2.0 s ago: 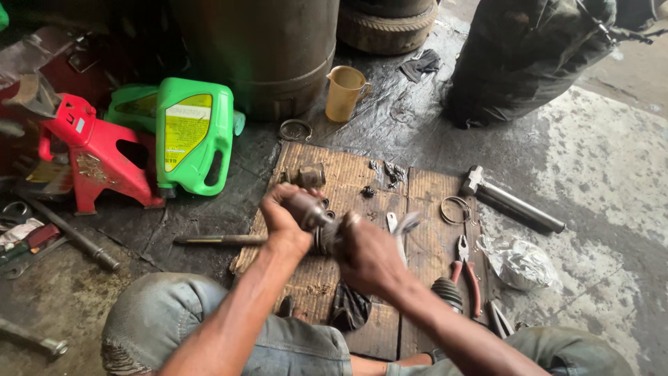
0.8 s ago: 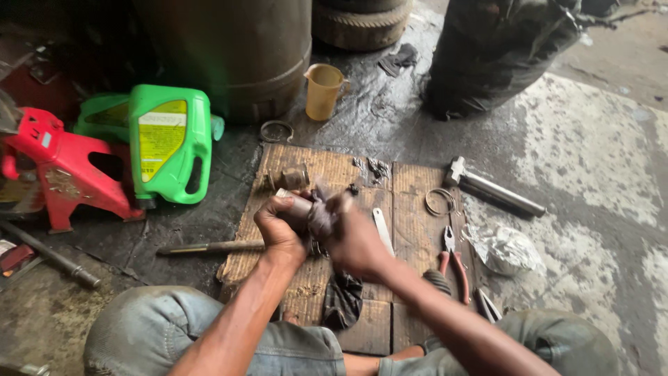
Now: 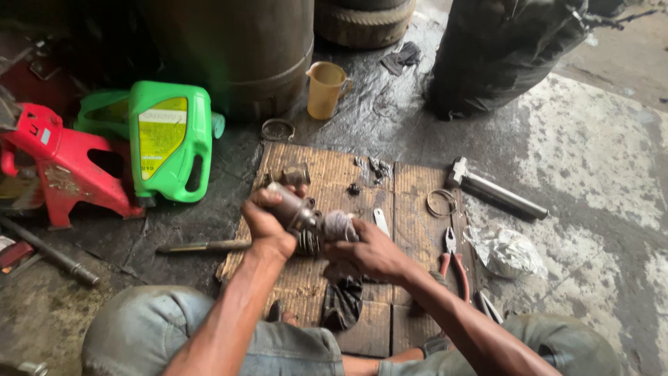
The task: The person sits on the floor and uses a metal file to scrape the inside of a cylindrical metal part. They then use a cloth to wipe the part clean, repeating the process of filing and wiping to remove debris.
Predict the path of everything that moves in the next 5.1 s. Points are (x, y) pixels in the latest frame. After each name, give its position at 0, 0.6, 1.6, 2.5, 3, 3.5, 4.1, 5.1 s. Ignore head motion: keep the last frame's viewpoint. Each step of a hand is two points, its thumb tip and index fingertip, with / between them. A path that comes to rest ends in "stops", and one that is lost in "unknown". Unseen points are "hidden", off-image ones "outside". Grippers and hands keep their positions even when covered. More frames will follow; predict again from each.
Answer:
cylindrical metal CV joint housing with splined shaft: (291, 209) (296, 217) (302, 216) (402, 151) (418, 166) (456, 151) (314, 218) (299, 223)
purplish-gray rag: (338, 234) (334, 259) (336, 287) (390, 219) (399, 211) (440, 212) (348, 235) (323, 223)
left hand: (279, 196)/(290, 182) (282, 211)/(299, 197) (293, 208)/(309, 197) (369, 234)/(365, 220) (484, 280)/(429, 206) (423, 264)/(419, 223) (317, 193)/(315, 193) (295, 200)/(295, 201)
right hand: (329, 249)/(332, 237) (331, 232)/(332, 236) (321, 244)/(321, 247) (398, 188)/(392, 194) (407, 200)/(397, 201) (433, 182)/(429, 188) (336, 241)/(339, 242) (320, 246)/(337, 236)

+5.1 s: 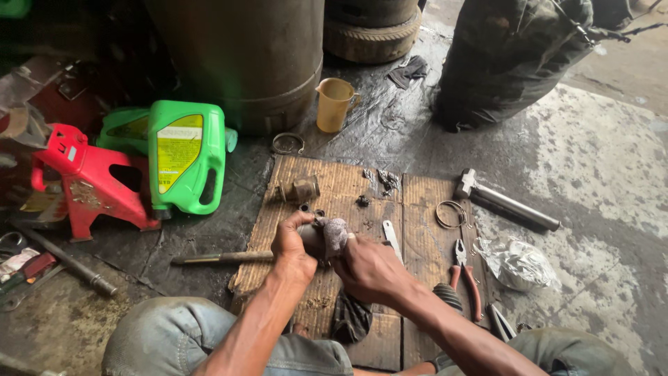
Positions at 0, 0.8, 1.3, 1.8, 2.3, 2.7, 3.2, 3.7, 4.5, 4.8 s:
cylindrical metal CV joint housing with splined shaft: (312, 238) (322, 244) (329, 246) (310, 227) (262, 219) (286, 224) (429, 179) (436, 187) (317, 230) (322, 234)
purplish-gray rag: (336, 238) (355, 268) (362, 296) (345, 271) (408, 308) (336, 225) (461, 224) (467, 234) (438, 214) (349, 228)
left hand: (309, 216)/(308, 216) (320, 219)/(320, 218) (323, 226)/(322, 210) (304, 208)/(300, 205) (256, 196)/(256, 195) (280, 201)/(280, 198) (281, 267)/(274, 213) (279, 294)/(267, 253) (306, 207)/(314, 203) (312, 216)/(322, 214)
right hand: (333, 261)/(349, 252) (345, 247)/(342, 238) (353, 249)/(345, 262) (337, 248)/(346, 260) (388, 251)/(388, 275) (341, 247)/(349, 225) (453, 207)/(455, 206) (462, 212)/(462, 212) (439, 192)/(438, 186) (352, 236)/(359, 241)

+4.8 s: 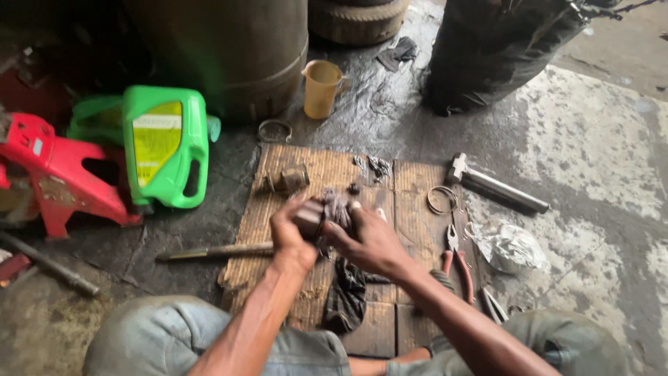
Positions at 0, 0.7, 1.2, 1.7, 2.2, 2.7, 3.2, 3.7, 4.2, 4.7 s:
cylindrical metal CV joint housing with splined shaft: (310, 217) (322, 225) (317, 227) (310, 215) (266, 202) (295, 211) (310, 220) (316, 221) (318, 209) (318, 213)
purplish-gray rag: (338, 211) (360, 272) (360, 277) (356, 252) (401, 220) (346, 220) (343, 256) (354, 229) (358, 232) (351, 241)
left hand: (299, 199)/(310, 197) (302, 227)/(325, 208) (306, 222)/(330, 205) (305, 195)/(313, 191) (235, 184)/(264, 178) (282, 189)/(300, 186) (307, 196)/(322, 204) (303, 200)/(325, 203) (313, 193)/(322, 195) (316, 186)/(330, 200)
right hand: (341, 219)/(348, 225) (348, 244)/(336, 243) (339, 250)/(327, 237) (333, 243)/(330, 232) (394, 223)/(401, 217) (344, 235)/(347, 211) (339, 241)/(331, 225) (344, 230)/(350, 217) (356, 228)/(351, 210) (347, 233)/(342, 216)

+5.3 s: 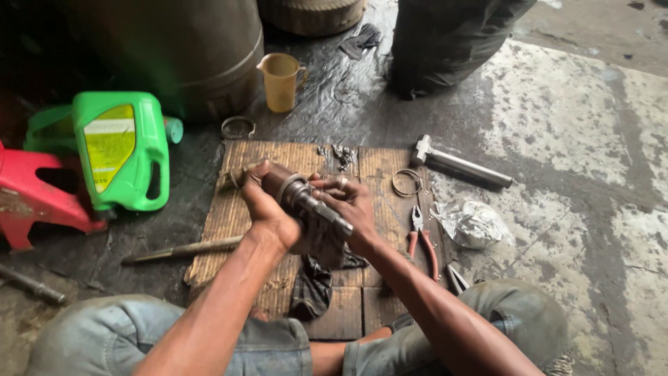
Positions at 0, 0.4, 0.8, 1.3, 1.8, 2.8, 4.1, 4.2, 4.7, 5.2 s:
cylindrical metal CV joint housing with splined shaft: (285, 186) (302, 180) (311, 170) (293, 194) (296, 201) (303, 202) (310, 199) (307, 213) (275, 224) (267, 222)
purplish-gray rag: (324, 236) (329, 245) (303, 274) (337, 198) (327, 212) (326, 259) (335, 252) (357, 209) (405, 214) (402, 219)
left hand: (265, 161)/(306, 172) (288, 149)/(291, 159) (284, 135)/(302, 141) (287, 153)/(289, 167) (294, 172)/(291, 184) (299, 176)/(300, 178) (324, 223)/(321, 203) (317, 231)/(309, 207) (282, 237)/(273, 203) (275, 235)/(267, 203)
right hand: (317, 192)/(312, 182) (326, 218)/(320, 177) (308, 240)/(299, 220) (338, 207)/(325, 171) (319, 216)/(313, 207) (325, 203)/(325, 199) (338, 204)/(327, 207) (370, 175)/(359, 182) (393, 173)/(394, 168) (342, 258)/(346, 237)

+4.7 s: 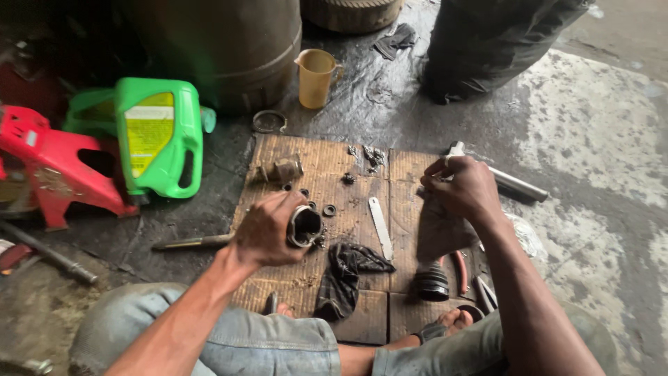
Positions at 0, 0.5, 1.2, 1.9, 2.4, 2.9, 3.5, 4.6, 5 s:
cylindrical metal CV joint housing with splined shaft: (305, 226) (295, 223) (295, 222) (299, 231) (305, 234) (310, 236) (312, 241) stops
black greasy rag: (343, 277) (332, 281) (319, 289) (289, 240) (300, 260) (296, 248) (297, 255) stops
left hand: (311, 239)/(305, 204) (301, 237)/(296, 204) (301, 237)/(293, 210) (304, 240)/(305, 218) (320, 248)/(316, 221) (314, 251)/(312, 230) (306, 263)/(314, 234) stops
right hand: (426, 183)/(425, 178) (363, 264)/(367, 243) (353, 306)/(332, 286) (323, 244)/(319, 224) (336, 268)/(308, 244) (363, 248)/(318, 242) (349, 253)/(323, 244) (353, 256)/(313, 245) (336, 253)/(315, 240)

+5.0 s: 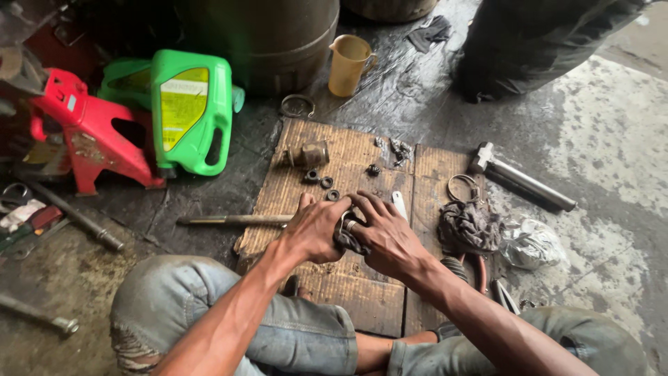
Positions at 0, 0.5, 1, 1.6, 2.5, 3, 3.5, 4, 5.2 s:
cylindrical metal CV joint housing with splined shaft: (343, 226) (328, 216) (328, 221) (341, 235) (338, 234) (338, 232) (342, 233) (337, 236) (329, 227)
black greasy rag: (352, 235) (395, 199) (340, 226) (351, 240) (348, 239) (349, 238) (350, 240) (346, 243) (367, 232)
left hand: (333, 245)/(342, 219) (317, 233)/(322, 210) (329, 226)/(335, 210) (339, 226)/(340, 216) (336, 224)/(342, 193) (340, 231)/(339, 211) (346, 234)/(343, 210) (332, 235)/(340, 202) (315, 243)/(324, 222)
right hand: (367, 240)/(347, 226) (400, 241)/(383, 209) (370, 262)/(350, 226) (357, 279)/(343, 246) (363, 279)/(353, 251) (363, 272)/(353, 245) (357, 276)/(353, 244) (354, 280)/(351, 255) (386, 252)/(376, 233)

